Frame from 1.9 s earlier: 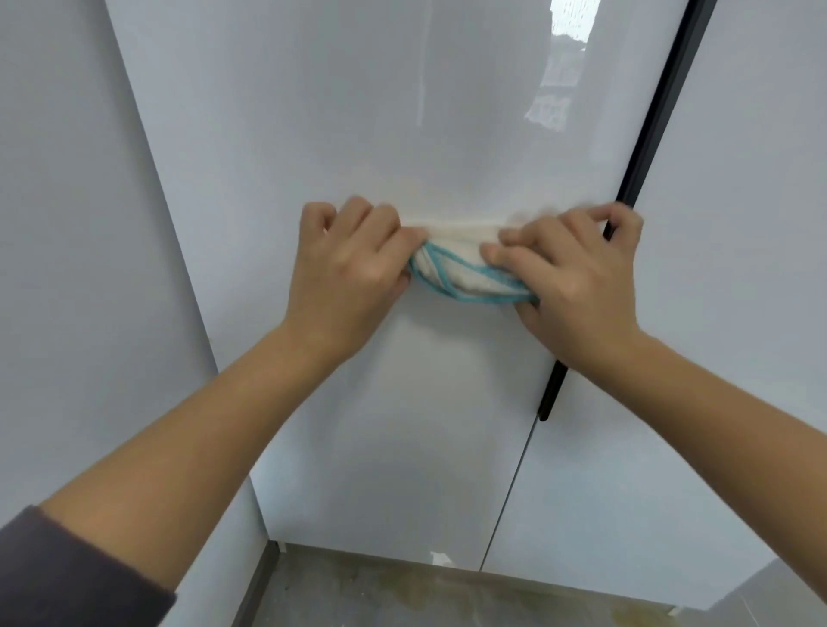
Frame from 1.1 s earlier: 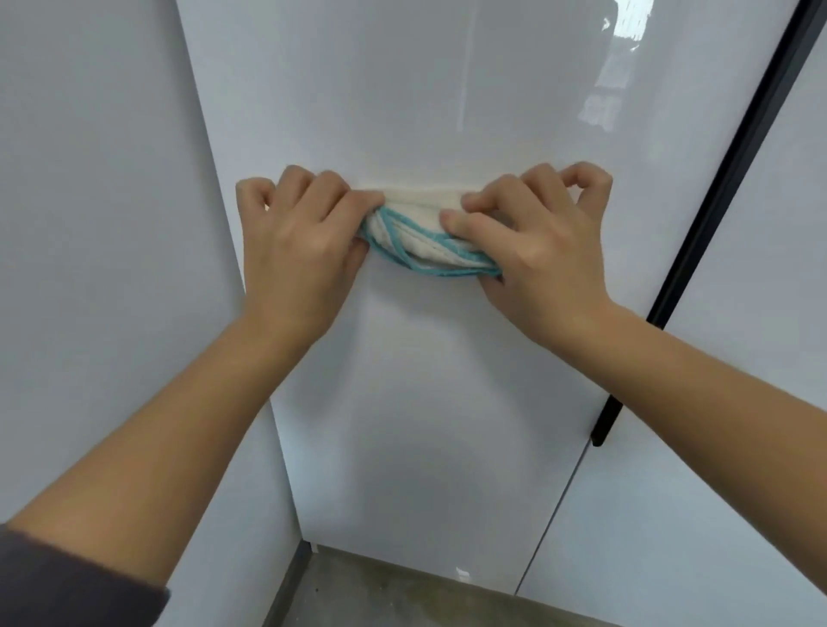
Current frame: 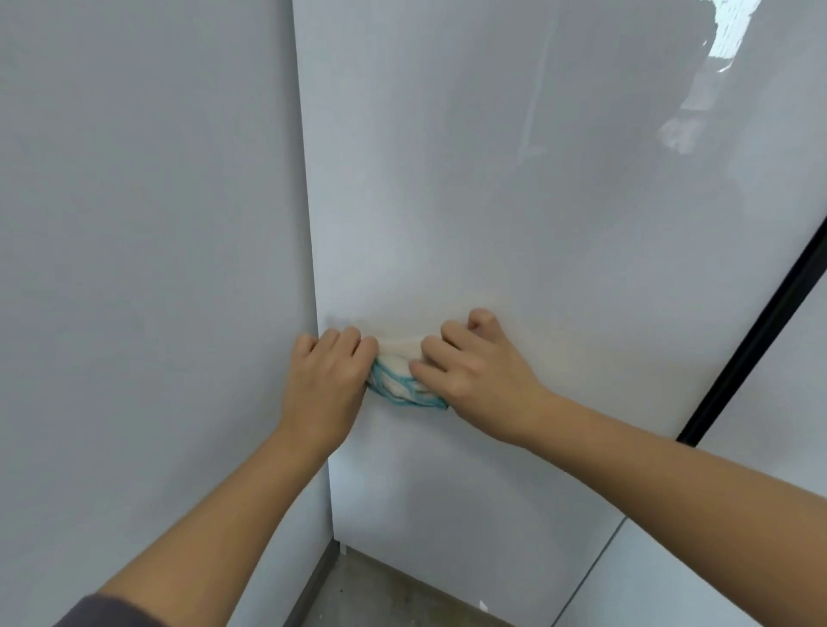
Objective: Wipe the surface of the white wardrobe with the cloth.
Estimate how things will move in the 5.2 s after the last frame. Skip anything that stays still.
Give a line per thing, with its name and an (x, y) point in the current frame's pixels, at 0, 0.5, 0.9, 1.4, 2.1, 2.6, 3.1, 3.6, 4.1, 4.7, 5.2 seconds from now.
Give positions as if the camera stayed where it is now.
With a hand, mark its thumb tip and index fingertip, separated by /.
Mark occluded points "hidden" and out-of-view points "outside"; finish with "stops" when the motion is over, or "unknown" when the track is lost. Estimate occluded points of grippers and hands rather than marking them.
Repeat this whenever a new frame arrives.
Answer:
white cloth with teal trim: (398, 375) (362, 208) (350, 355) (353, 431) (361, 356) (362, 393) (360, 402) (356, 503) (353, 546) (372, 545) (416, 427)
left hand: (334, 363)/(352, 365) (293, 196)/(305, 177) (307, 396)/(307, 341) (324, 473)/(320, 420) (332, 340)/(338, 363) (326, 374)/(334, 391) (325, 378)/(330, 403) (327, 487)/(334, 508) (327, 538)/(335, 550) (350, 529)/(357, 540) (387, 406)/(389, 426)
right hand: (449, 345)/(441, 359) (425, 200)/(403, 211) (393, 338)/(383, 352) (387, 418)/(382, 428) (405, 345)/(387, 343) (401, 442)/(396, 441) (386, 398)/(364, 425) (377, 502)/(362, 527) (372, 550)/(356, 565) (391, 546)/(381, 554) (446, 425)/(442, 440)

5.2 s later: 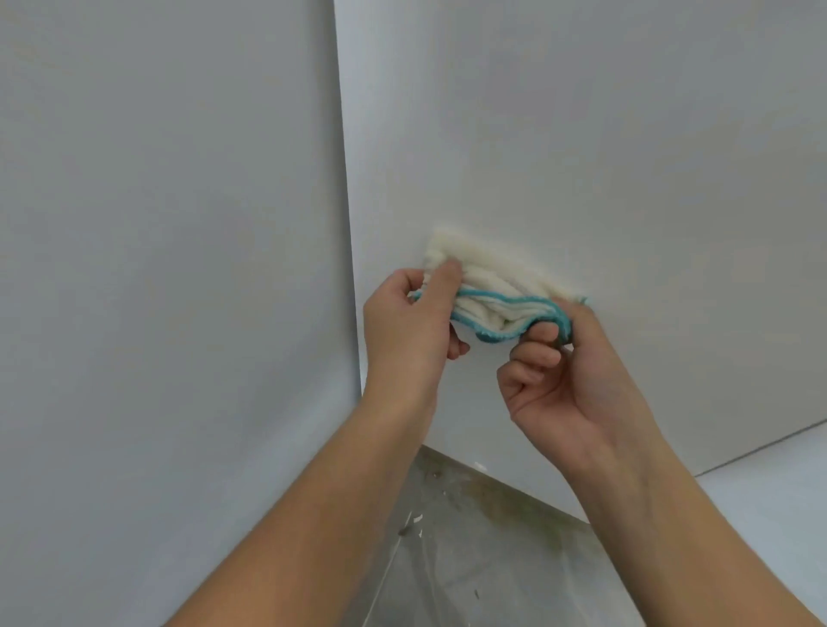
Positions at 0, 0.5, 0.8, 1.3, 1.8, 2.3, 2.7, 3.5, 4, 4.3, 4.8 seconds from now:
white cloth with teal trim: (498, 292) (627, 116) (546, 331) (480, 454) (482, 485) (539, 461) (735, 353) hidden (759, 411) (639, 488) (578, 525)
left hand: (451, 259)/(453, 289) (539, 76)/(528, 127) (498, 304)/(498, 328) (450, 436)/(455, 448) (451, 470)/(458, 480) (502, 440)/(503, 458) (666, 304)/(662, 353) unknown
right hand: (543, 292)/(543, 312) (728, 88)/(730, 108) (589, 322)/(581, 336) (506, 453)/(495, 462) (503, 484)/(495, 490) (570, 458)/(568, 472) (811, 341)/(787, 366) unknown

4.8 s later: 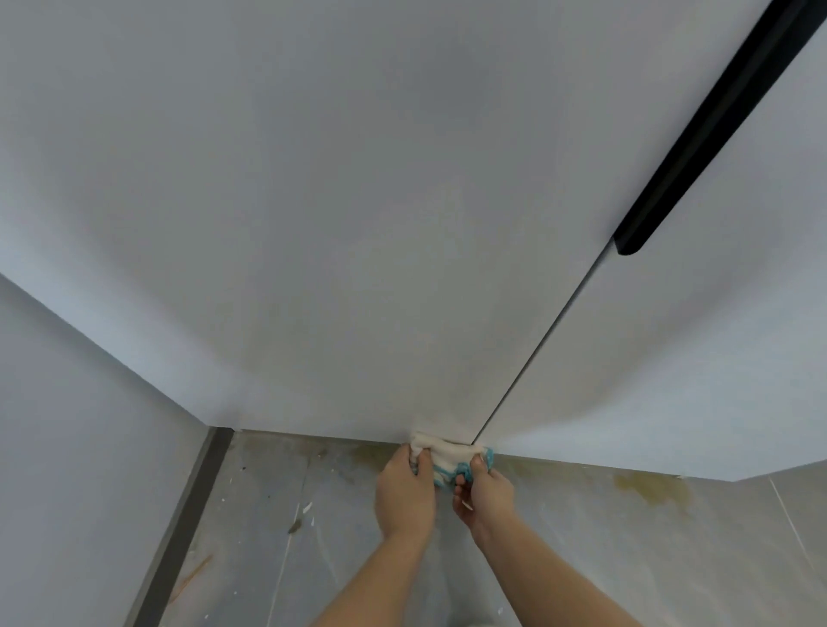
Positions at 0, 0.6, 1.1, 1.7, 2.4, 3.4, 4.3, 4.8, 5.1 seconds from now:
white cloth with teal trim: (451, 460) (429, 464) (378, 414) outside hidden hidden hidden hidden hidden
left hand: (421, 449)/(426, 465) (398, 455)/(406, 468) (336, 395)/(343, 419) outside unknown
right hand: (474, 455)/(460, 467) (455, 455)/(441, 472) (414, 398)/(405, 417) outside unknown

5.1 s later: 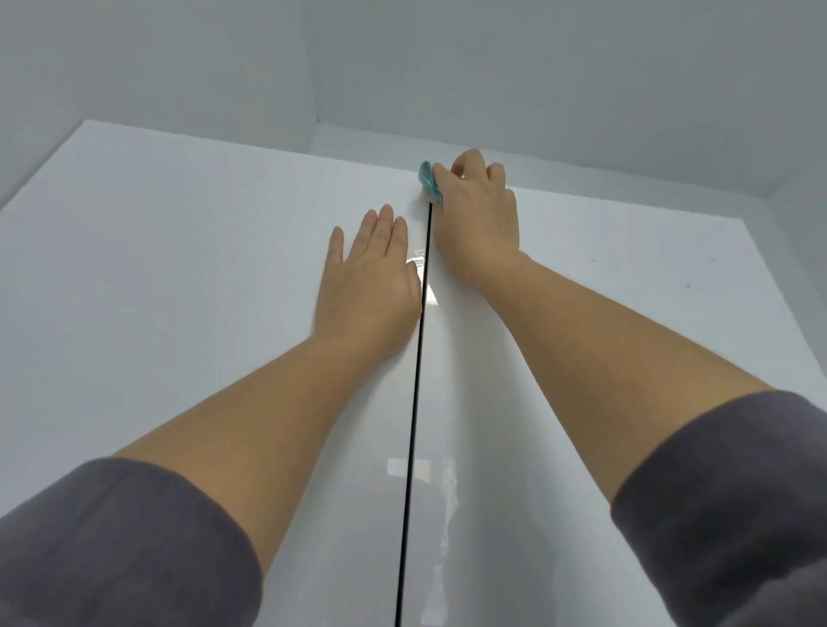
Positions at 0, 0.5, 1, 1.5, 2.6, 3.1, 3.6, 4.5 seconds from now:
white cloth with teal trim: (432, 189) (547, 195) (711, 225) (643, 235) (740, 287) (709, 320) (476, 307) (493, 326)
left hand: (400, 258)/(392, 210) (399, 255)/(393, 209) (395, 256)/(391, 211) (398, 257)/(394, 212) (382, 263)/(385, 246) (377, 281)/(389, 239) (365, 275)/(386, 237) (372, 293)/(395, 270)
right hand: (463, 205)/(447, 185) (571, 213)/(550, 193) (730, 236)/(719, 214) (661, 246)/(651, 230) (756, 303)/(750, 266) (728, 338)/(725, 289) (500, 344)/(478, 287) (511, 336)/(485, 305)

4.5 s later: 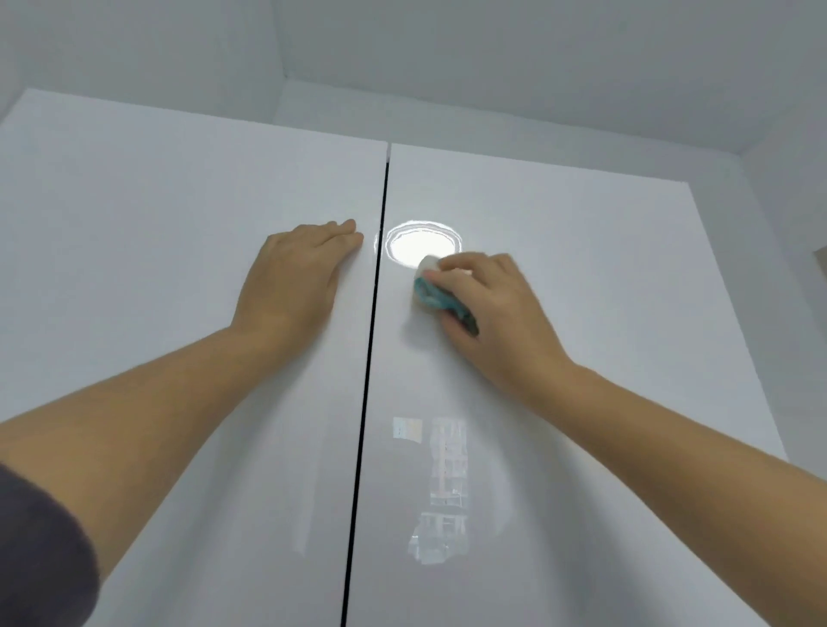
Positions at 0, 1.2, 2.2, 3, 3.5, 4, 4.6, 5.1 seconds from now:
white cloth with teal trim: (439, 292) (393, 253) (454, 357) (668, 248) (721, 308) (488, 384) (674, 375) (654, 439)
left hand: (327, 264)/(350, 240) (321, 251)/(333, 213) (350, 303)/(360, 257) (366, 318)/(358, 271) (363, 320)/(358, 272) (354, 313)/(359, 272) stops
right hand: (455, 301)/(433, 272) (426, 247)/(378, 237) (486, 376)/(452, 337) (695, 266)/(672, 229) (746, 329)/(734, 284) (511, 397)/(484, 353) (705, 408)/(675, 349) (679, 479)/(662, 402)

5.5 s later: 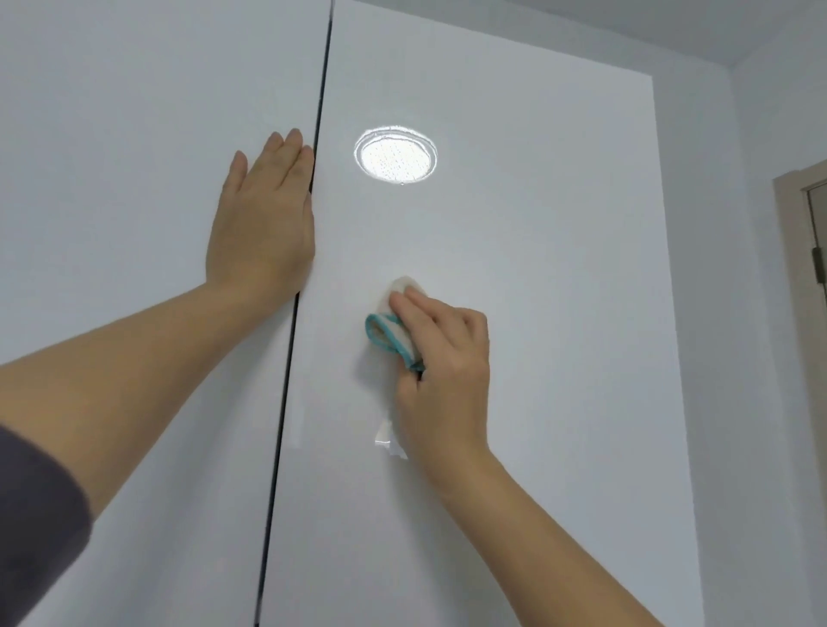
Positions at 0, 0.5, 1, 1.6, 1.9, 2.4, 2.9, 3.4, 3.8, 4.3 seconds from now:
white cloth with teal trim: (394, 330) (319, 452) (662, 370) (430, 414) (290, 541) (463, 474) (659, 455) (416, 489) (314, 584) (556, 489)
left hand: (292, 189)/(296, 145) (289, 188)/(294, 144) (291, 190)/(292, 145) (298, 256)/(301, 203) (270, 315)/(274, 255) (268, 340)/(267, 275) (263, 344)/(266, 278) (266, 344)/(268, 278) (268, 343)/(267, 277) (274, 348)/(268, 280)
right hand: (425, 359)/(401, 294) (362, 418)/(309, 425) (680, 403)/(672, 346) (458, 433)/(440, 381) (319, 510)/(279, 509) (495, 459)/(464, 442) (672, 494)/(667, 431) (443, 515)/(420, 459) (363, 565)/(305, 564) (583, 500)/(557, 462)

